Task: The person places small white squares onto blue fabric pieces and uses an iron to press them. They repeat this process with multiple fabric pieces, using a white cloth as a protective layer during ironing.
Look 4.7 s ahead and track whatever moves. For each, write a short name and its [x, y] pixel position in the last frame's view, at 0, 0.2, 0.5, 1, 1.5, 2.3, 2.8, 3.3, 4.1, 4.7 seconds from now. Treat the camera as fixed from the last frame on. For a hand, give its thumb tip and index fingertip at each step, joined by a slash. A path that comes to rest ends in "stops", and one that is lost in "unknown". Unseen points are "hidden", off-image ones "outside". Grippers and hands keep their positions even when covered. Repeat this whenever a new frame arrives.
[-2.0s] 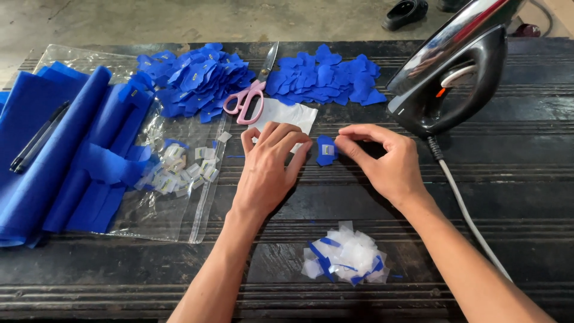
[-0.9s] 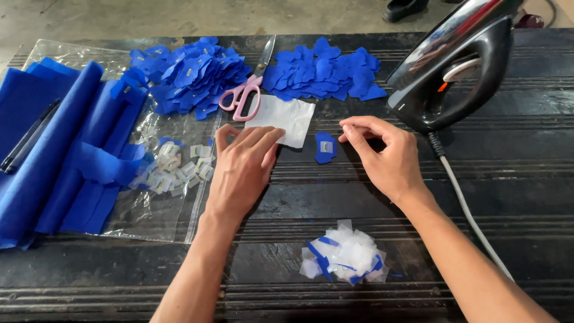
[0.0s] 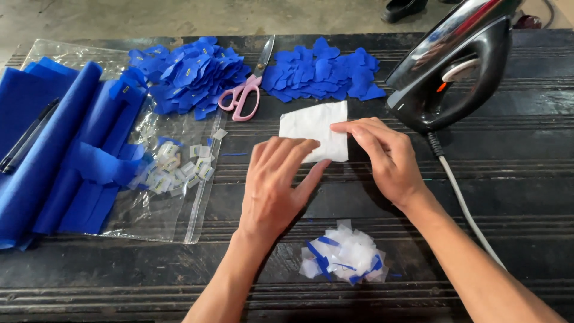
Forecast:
white pressing cloth: [314, 131] [319, 136] [321, 142] [320, 150] stops
black and chrome iron: [452, 66] [452, 66] [452, 66] [452, 66] [452, 66] [452, 66] [452, 66] [424, 62] [423, 153] [418, 157]
left hand: [325, 161]/[320, 143] [293, 137]/[292, 125] [290, 146]/[293, 141] [292, 148]/[295, 142] [291, 144]/[294, 139] [313, 159]/[311, 143] [315, 158]/[313, 146] [314, 162]/[312, 145] [320, 163]/[311, 146] [319, 163]/[311, 146]
right hand: [356, 125]/[332, 127] [361, 124]/[339, 127] [358, 125]/[339, 131] [343, 139]/[341, 126] [341, 152]/[341, 138] [369, 134]/[362, 117] [460, 98]/[495, 98] [438, 61]/[442, 68] [389, 111]/[418, 114] [379, 124]/[410, 142]

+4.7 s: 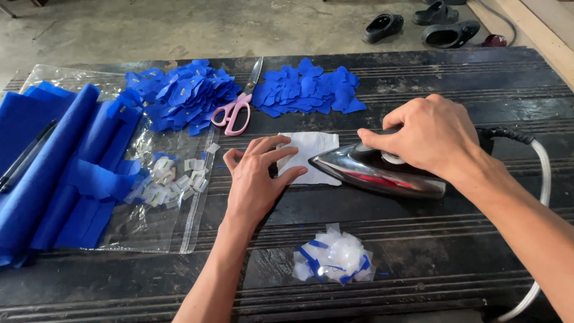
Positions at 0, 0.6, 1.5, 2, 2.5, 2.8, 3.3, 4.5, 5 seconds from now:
white pressing cloth: [309, 158] [309, 158] [309, 157] [309, 157] [309, 157] [308, 157] [309, 157] [302, 143] [276, 130]
black and chrome iron: [395, 161] [395, 161] [392, 160] [404, 79] [418, 64] [420, 70] [425, 74] [418, 80] [418, 80]
left hand: [306, 171]/[298, 156] [306, 171]/[299, 155] [307, 170]/[299, 156] [306, 170]/[298, 156] [306, 170]/[298, 156] [305, 169]/[298, 155] [309, 170]/[301, 151] [299, 160]/[293, 168] [267, 154]/[273, 141]
right hand: [358, 133]/[388, 149] [361, 131]/[388, 129] [358, 134]/[384, 135] [415, 68]/[433, 77] [420, 90]/[447, 81] [421, 100]/[440, 94] [407, 107]/[443, 103] [333, 172]/[322, 148] [326, 176]/[320, 160]

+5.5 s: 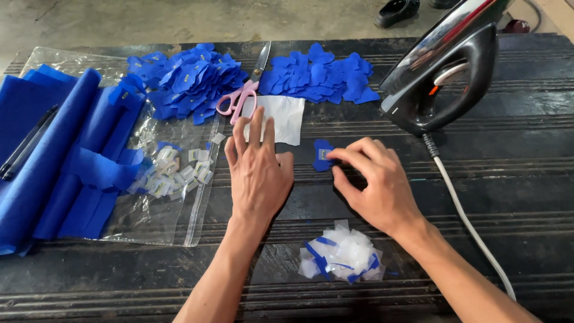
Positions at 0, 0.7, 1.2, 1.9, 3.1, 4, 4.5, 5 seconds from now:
left hand: [277, 160]/[271, 125] [315, 165]/[314, 143] stops
right hand: [334, 169]/[328, 156] [325, 156]/[328, 147] [326, 157]/[327, 147] [326, 157]/[325, 148] [326, 157]/[325, 153] [326, 154]/[326, 152] [328, 154]/[319, 144] [327, 155]/[318, 145]

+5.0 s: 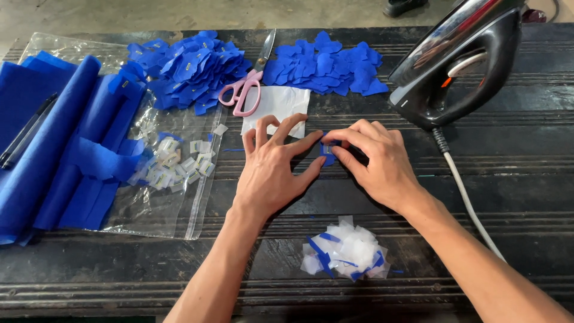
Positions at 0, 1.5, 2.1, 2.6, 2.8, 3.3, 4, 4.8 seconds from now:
small translucent white label square: [329, 149] [337, 148] [342, 146] [335, 191] [333, 223] [336, 227] hidden hidden
left hand: [322, 162]/[321, 137] [322, 162]/[322, 136] [321, 162]/[321, 137] [318, 163]/[320, 136] [318, 162]/[320, 136] [318, 163]/[320, 137] [321, 162]/[319, 136] [328, 157]/[312, 102]
right hand: [333, 149]/[323, 138] [343, 145]/[333, 139] [344, 146]/[346, 142] [339, 195]/[334, 181] [336, 225]/[333, 221] [345, 152]/[339, 144] [336, 145]/[332, 134] [335, 143]/[336, 137]

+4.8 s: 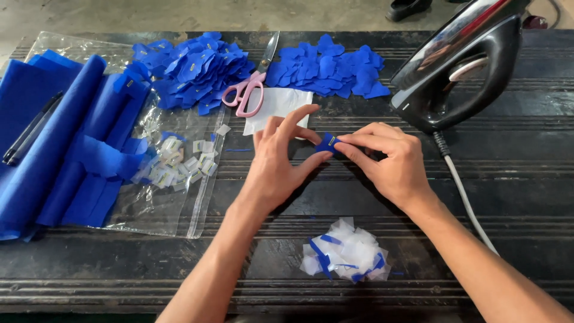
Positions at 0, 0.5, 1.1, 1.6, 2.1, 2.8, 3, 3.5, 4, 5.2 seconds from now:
small blue fabric piece: [328, 144] [338, 143] [331, 145] [269, 95] [208, 46] stops
small blue fabric piece: hidden hidden hidden hidden hidden hidden [369, 85] [362, 88] [357, 98] [334, 149]
left hand: [330, 158]/[315, 103] [332, 154]/[329, 112] [330, 150]/[318, 109] [231, 65]/[235, 61] [213, 67]/[213, 66] [322, 140]/[315, 128] [322, 140]/[315, 127] [320, 134]/[314, 126] [314, 147]/[336, 119] [307, 157]/[329, 150]
right hand: [337, 144]/[338, 139] [339, 146]/[340, 117] [338, 144]/[336, 121] [347, 135]/[342, 120] [348, 135]/[342, 124] [344, 137]/[337, 130] [346, 129]/[339, 114] [337, 128]/[349, 102] [350, 130]/[363, 108] [352, 146]/[345, 148]

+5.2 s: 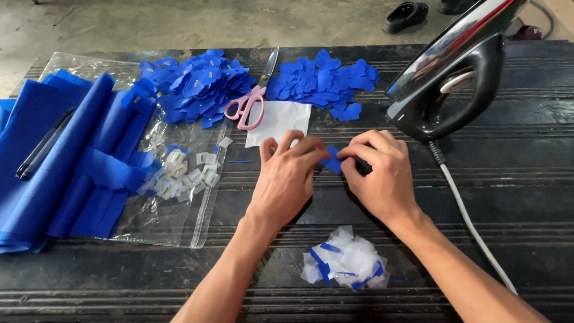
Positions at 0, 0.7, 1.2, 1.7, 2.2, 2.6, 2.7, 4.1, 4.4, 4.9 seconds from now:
small blue fabric piece: [332, 160] [322, 160] stops
clear plastic bag: [141, 157] [141, 157] [141, 157] [141, 157] [141, 157] [130, 152] [127, 155] [118, 152] [120, 148] [124, 156]
left hand: [306, 168]/[327, 161] [294, 172]/[317, 157] [293, 173]/[316, 142] [222, 160]/[222, 150] [199, 176]/[184, 167] [184, 165]/[182, 166] [181, 160]/[179, 164] [175, 147]/[169, 152] [175, 152]/[169, 155] [152, 186]/[128, 179]
right hand: [349, 156]/[342, 159] [331, 162]/[339, 161] [329, 160]/[337, 159] [336, 152]/[336, 154] [215, 172]/[216, 161] [204, 175]/[210, 162] [197, 175]/[201, 164] [170, 193]/[169, 187] [177, 196]/[180, 189] [191, 196]/[179, 184]

